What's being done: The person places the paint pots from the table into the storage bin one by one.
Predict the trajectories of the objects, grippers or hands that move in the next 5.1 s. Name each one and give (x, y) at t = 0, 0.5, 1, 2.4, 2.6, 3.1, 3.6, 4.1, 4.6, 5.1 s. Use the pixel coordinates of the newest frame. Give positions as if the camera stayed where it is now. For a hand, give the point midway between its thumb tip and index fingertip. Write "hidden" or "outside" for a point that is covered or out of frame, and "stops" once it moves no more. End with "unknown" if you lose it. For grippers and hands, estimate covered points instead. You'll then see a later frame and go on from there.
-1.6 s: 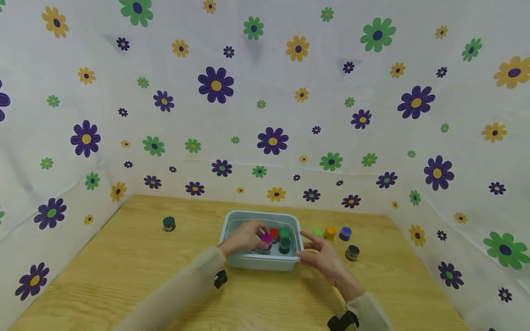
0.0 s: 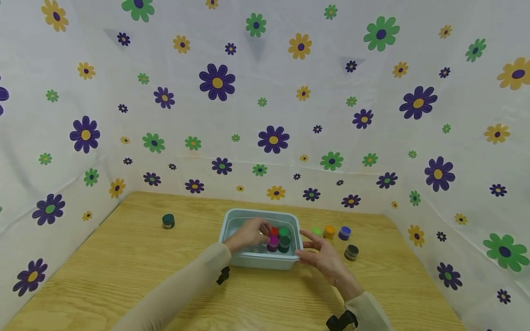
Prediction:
dark teal paint pot: (168, 221) (168, 221) (168, 221) (168, 221) (168, 221) (168, 221) (169, 219) (176, 217) (189, 211) (208, 216)
left hand: (272, 235) (265, 224) (247, 213) (196, 205) (190, 205) (179, 208) (176, 218) (184, 216) (197, 208) (214, 210)

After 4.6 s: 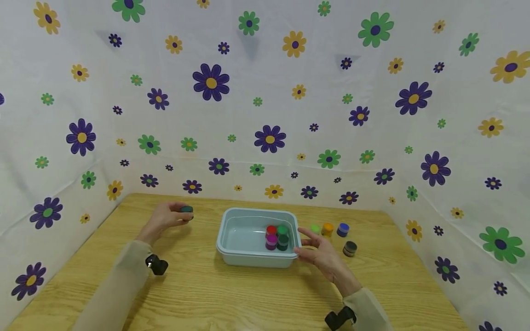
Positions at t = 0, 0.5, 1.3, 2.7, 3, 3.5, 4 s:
dark teal paint pot: (186, 212) (204, 215) (234, 216) (257, 230) (259, 231) stops
left hand: (195, 209) (212, 210) (240, 213) (262, 227) (263, 229) stops

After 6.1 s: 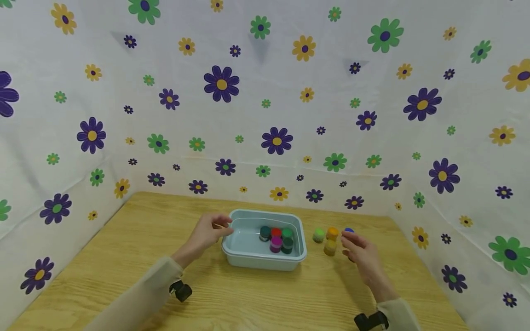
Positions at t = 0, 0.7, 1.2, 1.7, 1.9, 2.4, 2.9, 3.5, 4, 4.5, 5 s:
black paint pot: (355, 253) (355, 253) (355, 253) (355, 253) (354, 252) (342, 241) (319, 236) (298, 233) (283, 233) (271, 235) (267, 241)

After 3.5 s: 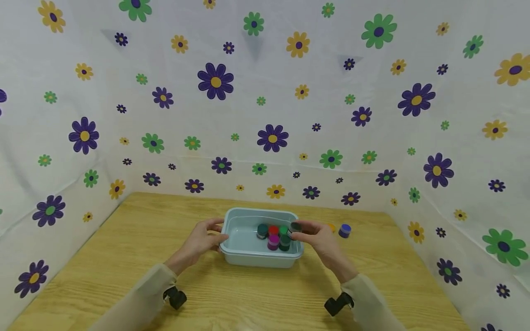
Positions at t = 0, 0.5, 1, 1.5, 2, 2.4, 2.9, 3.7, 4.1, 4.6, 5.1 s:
black paint pot: (295, 230) (279, 230) (268, 233) (264, 239) stops
right hand: (292, 227) (278, 228) (268, 230) (263, 235) (263, 237) (263, 236) (262, 236) (268, 227) (287, 220) (311, 222) (322, 227)

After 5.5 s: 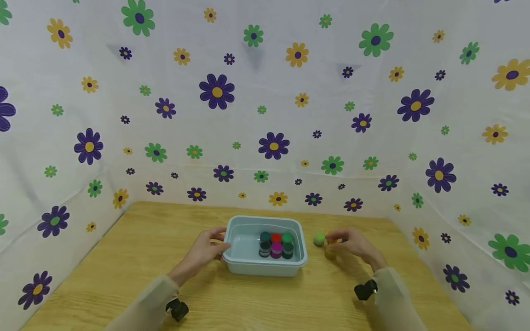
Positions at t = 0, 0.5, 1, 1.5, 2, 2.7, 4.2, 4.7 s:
yellow paint pot: (330, 249) (331, 250) (329, 250) (323, 248) (314, 239) (289, 232) (253, 238) (253, 243)
right hand: (327, 239) (326, 246) (325, 246) (320, 244) (310, 235) (287, 230) (252, 235) (253, 238)

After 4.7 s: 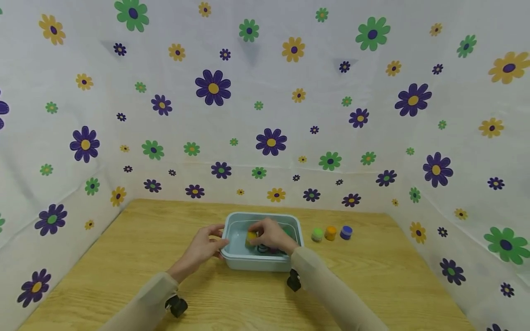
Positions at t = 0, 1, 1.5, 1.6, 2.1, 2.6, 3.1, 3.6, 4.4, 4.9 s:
right hand: (251, 234) (254, 230) (255, 231) (255, 231) (258, 229) (272, 226) (294, 221) (308, 221) (312, 231) (310, 234)

